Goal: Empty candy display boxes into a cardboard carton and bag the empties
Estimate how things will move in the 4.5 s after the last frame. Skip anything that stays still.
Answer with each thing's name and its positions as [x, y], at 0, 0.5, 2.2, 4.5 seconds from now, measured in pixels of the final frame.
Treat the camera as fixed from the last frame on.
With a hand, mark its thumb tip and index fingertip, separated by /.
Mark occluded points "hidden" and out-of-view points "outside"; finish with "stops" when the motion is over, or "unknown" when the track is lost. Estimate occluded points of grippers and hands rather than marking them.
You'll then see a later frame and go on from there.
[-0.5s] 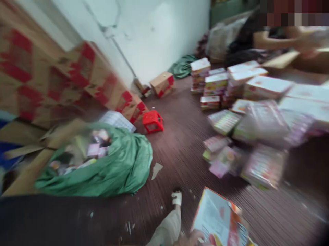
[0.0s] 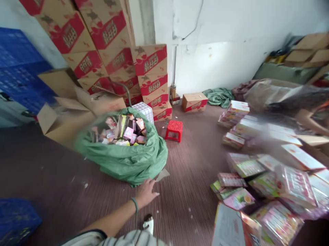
bunch of empty candy display boxes: hidden [199, 171] [125, 156] [125, 156]
left hand: [156, 194]/[155, 185] [129, 163]/[127, 151] [98, 155]/[105, 146] [120, 124]/[115, 120]

